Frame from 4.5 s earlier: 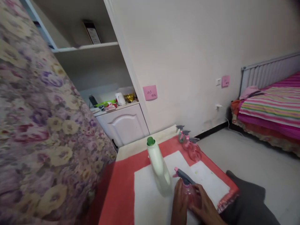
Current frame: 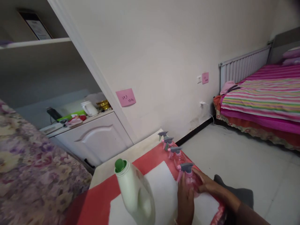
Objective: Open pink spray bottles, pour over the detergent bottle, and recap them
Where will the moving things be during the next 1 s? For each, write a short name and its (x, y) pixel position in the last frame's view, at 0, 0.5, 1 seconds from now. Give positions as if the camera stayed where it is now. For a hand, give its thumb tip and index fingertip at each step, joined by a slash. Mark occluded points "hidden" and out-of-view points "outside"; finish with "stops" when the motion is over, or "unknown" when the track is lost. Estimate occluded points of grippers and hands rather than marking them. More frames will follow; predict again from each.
left hand: (190, 187)/(184, 173) (191, 203)/(182, 183) outside/(160, 205)

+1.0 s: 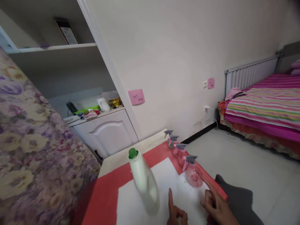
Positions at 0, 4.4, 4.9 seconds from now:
right hand: (202, 198)/(202, 176) outside outside

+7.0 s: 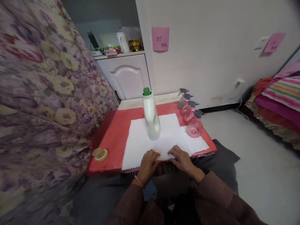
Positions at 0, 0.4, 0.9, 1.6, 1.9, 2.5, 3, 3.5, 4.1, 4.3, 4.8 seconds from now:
left hand: (161, 160)/(160, 156) (159, 155)/(160, 157) (154, 147)/(156, 148) (156, 151)/(156, 153) (156, 151)/(156, 153) (161, 149)/(159, 154) (163, 150)/(161, 155) (161, 149)/(160, 154) (161, 149)/(159, 154) (161, 152)/(160, 156) (159, 151)/(159, 156)
right hand: (172, 159)/(168, 154) (170, 155)/(168, 157) (157, 157)/(159, 162) (158, 161)/(158, 164) (158, 162)/(158, 164) (165, 155)/(167, 158) (168, 152)/(170, 154) (170, 153)/(170, 155) (170, 154)/(171, 156) (169, 152)/(171, 155) (169, 151)/(170, 154)

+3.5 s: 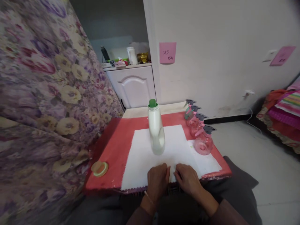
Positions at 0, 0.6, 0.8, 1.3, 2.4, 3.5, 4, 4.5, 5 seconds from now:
left hand: (168, 168)/(166, 173) (167, 168)/(165, 173) (167, 171)/(165, 176) (165, 169)/(164, 175) (165, 168)/(163, 173) (164, 170)/(163, 174) (164, 167)/(162, 172) (163, 167)/(162, 173) (162, 169)/(162, 175)

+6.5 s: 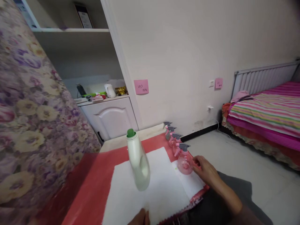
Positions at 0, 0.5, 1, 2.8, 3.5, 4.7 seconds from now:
pink translucent spray bottle: (185, 163) (184, 162) (180, 171) (167, 197) (166, 195) hidden
gray and pink trigger spray head with tube: (183, 148) (183, 148) (179, 156) (161, 175) (157, 170) (148, 187)
right hand: (192, 165)/(192, 162) (183, 167)/(188, 154) (178, 180)/(181, 161) (166, 208)/(163, 179) (167, 211)/(164, 179) unknown

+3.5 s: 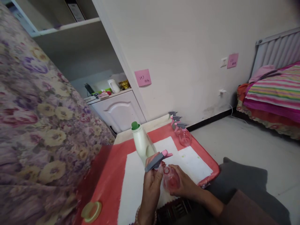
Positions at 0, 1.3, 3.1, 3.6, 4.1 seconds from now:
pink translucent spray bottle: (171, 180) hidden hidden (151, 123) (145, 121)
gray and pink trigger spray head with tube: (157, 161) (148, 175) (130, 187) stops
left hand: (162, 166)/(161, 157) (160, 179)/(155, 170) (124, 199)/(130, 184) stops

